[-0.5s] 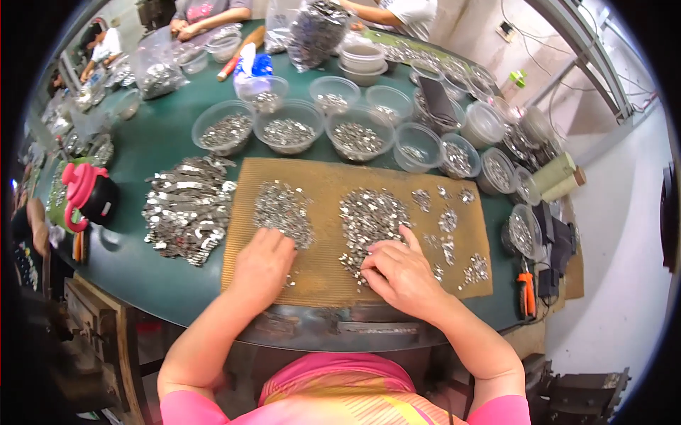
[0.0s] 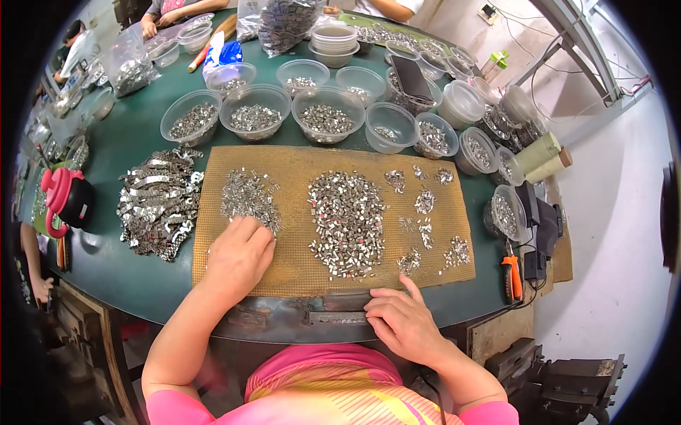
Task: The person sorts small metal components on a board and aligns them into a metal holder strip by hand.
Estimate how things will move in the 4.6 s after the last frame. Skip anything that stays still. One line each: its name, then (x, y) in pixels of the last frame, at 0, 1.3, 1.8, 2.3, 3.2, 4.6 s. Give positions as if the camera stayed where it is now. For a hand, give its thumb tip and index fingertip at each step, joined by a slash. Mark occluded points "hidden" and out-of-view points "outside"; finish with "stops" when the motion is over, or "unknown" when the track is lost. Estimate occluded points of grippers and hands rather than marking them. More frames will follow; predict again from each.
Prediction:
left hand: (268, 243)/(267, 241) (259, 248)/(256, 242) (259, 246)/(256, 242) (254, 249)/(258, 240) (333, 309)/(337, 295) (329, 311)/(329, 305)
right hand: (371, 319)/(371, 315) (287, 231)/(286, 226) (359, 294)/(361, 288) (367, 322)/(369, 317) (369, 325)/(368, 321) (364, 321)/(364, 315)

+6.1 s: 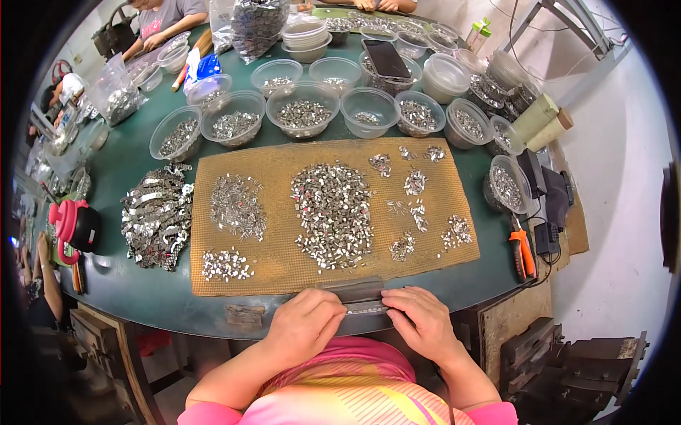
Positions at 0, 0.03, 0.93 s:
right hand: (390, 312)/(388, 301) (390, 312)/(388, 300) (392, 328)/(392, 292)

